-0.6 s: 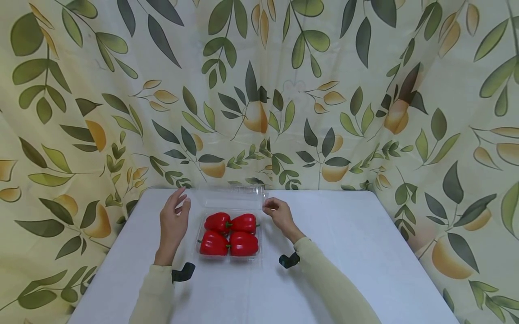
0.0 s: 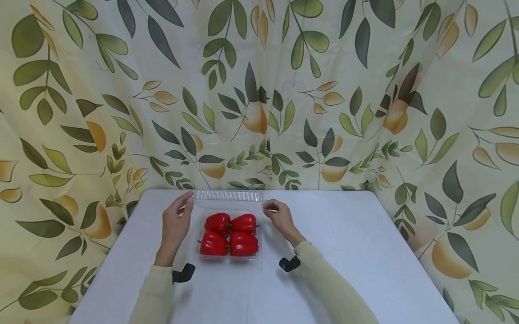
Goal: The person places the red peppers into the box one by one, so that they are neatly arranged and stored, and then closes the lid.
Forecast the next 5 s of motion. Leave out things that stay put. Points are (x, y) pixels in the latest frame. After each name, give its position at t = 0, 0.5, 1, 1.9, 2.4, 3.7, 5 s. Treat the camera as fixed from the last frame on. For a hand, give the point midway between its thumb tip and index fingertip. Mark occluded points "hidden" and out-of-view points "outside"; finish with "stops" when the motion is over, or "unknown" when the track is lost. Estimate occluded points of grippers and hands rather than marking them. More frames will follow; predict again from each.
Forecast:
left hand: (202, 196) (200, 205) (201, 211) (205, 219) (207, 224) (207, 234) (207, 236)
right hand: (273, 208) (280, 206) (276, 216) (272, 221) (272, 223) (273, 237) (272, 237)

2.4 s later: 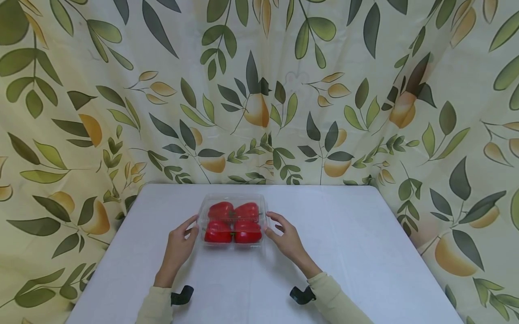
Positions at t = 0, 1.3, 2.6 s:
left hand: (207, 220) (208, 231) (208, 232)
right hand: (274, 220) (275, 234) (274, 234)

